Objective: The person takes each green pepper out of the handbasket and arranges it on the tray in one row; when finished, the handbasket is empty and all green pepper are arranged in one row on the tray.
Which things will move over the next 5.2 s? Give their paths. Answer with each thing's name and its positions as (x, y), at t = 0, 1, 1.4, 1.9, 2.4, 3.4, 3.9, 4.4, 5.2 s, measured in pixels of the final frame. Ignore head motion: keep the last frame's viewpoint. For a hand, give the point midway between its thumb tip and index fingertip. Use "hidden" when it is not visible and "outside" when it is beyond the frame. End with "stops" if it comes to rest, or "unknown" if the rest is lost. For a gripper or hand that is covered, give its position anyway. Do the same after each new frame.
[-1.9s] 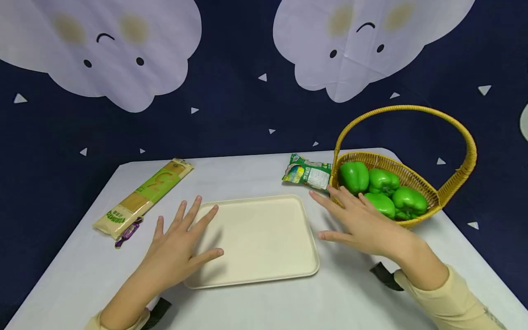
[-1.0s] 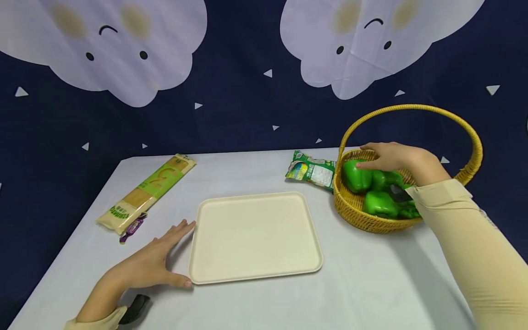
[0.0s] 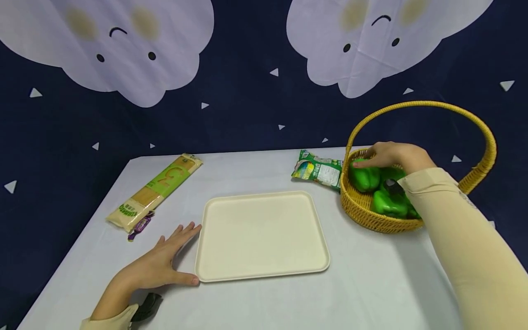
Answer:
green bell pepper: (364, 175) (364, 174) (365, 173) (373, 172) (381, 170) (385, 167) (370, 166) (347, 166) (299, 172)
right hand: (362, 162) (363, 165) (364, 161) (374, 161) (383, 160) (389, 156) (374, 159) (354, 160) (306, 166)

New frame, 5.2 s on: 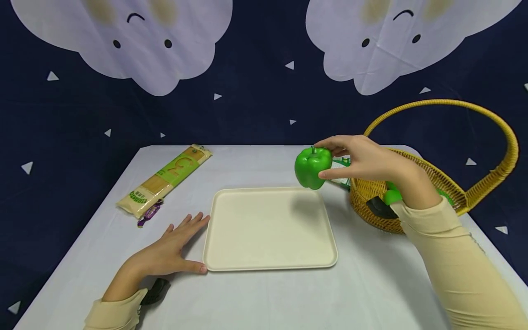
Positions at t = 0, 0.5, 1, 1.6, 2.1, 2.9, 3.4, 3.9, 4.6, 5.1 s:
green bell pepper: (313, 168) (284, 176) (262, 186) (241, 197) (234, 199) (226, 203) (225, 205) (224, 205) stops
right hand: (319, 162) (289, 172) (267, 183) (246, 194) (238, 197) (231, 200) (230, 203) stops

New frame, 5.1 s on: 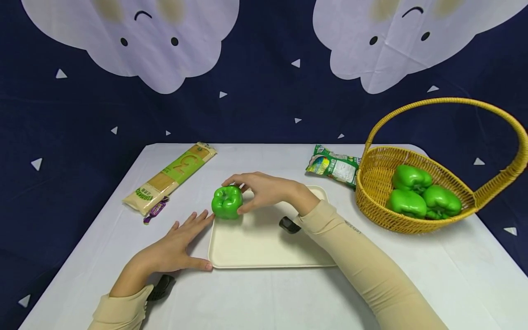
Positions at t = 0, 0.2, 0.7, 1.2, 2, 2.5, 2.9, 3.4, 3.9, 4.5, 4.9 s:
green bell pepper: (412, 179) (412, 179) (412, 179) (412, 179) (412, 179) (412, 179) (412, 179) (414, 178) (413, 179) (408, 178) (399, 178)
right hand: (231, 200) (230, 200) (232, 197) (260, 182) (347, 156) (391, 160) (418, 167) (427, 176) (424, 177) (417, 176) (408, 173)

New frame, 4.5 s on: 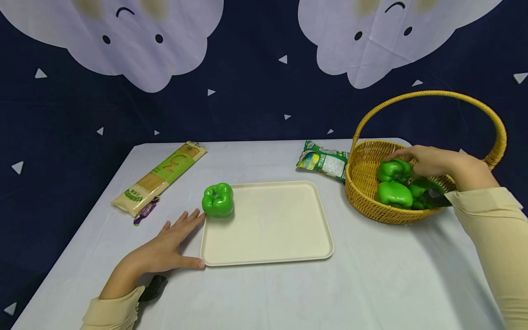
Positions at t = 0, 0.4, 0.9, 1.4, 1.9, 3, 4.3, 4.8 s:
green bell pepper: (394, 171) (385, 171) (374, 170) (371, 167) (369, 166) (369, 162) (329, 159) (312, 160)
right hand: (403, 169) (395, 166) (382, 166) (378, 164) (373, 165) (372, 159) (335, 156) (318, 158)

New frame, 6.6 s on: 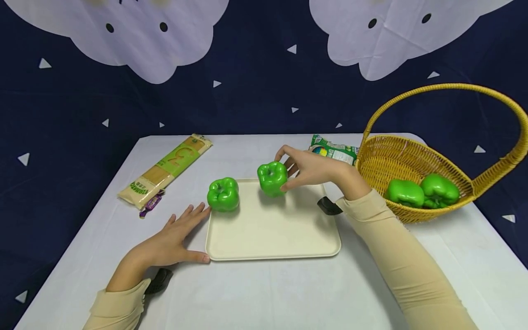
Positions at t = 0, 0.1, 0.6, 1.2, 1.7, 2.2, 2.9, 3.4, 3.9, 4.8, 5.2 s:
green bell pepper: (272, 178) (269, 181) (261, 188) (256, 191) stops
right hand: (279, 177) (276, 180) (268, 186) (264, 188) (263, 190) (260, 192) (263, 187) (280, 180) (310, 174) (366, 162) (388, 174)

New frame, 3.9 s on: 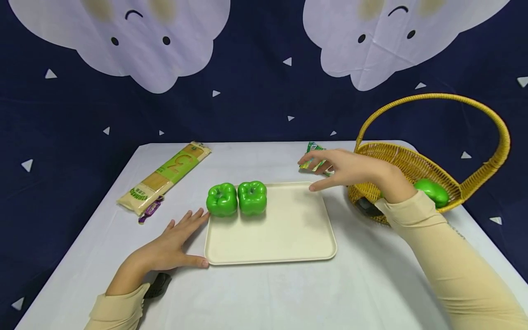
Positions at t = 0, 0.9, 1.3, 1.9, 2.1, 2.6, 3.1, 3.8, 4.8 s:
green bell pepper: (397, 197) (397, 197) (397, 197) (397, 197) (397, 197) (397, 196) (395, 196) (390, 193) (387, 192)
right hand: (305, 178) (359, 167) (380, 178) (393, 186) (394, 189) (401, 194) (399, 195) (393, 192) (391, 184)

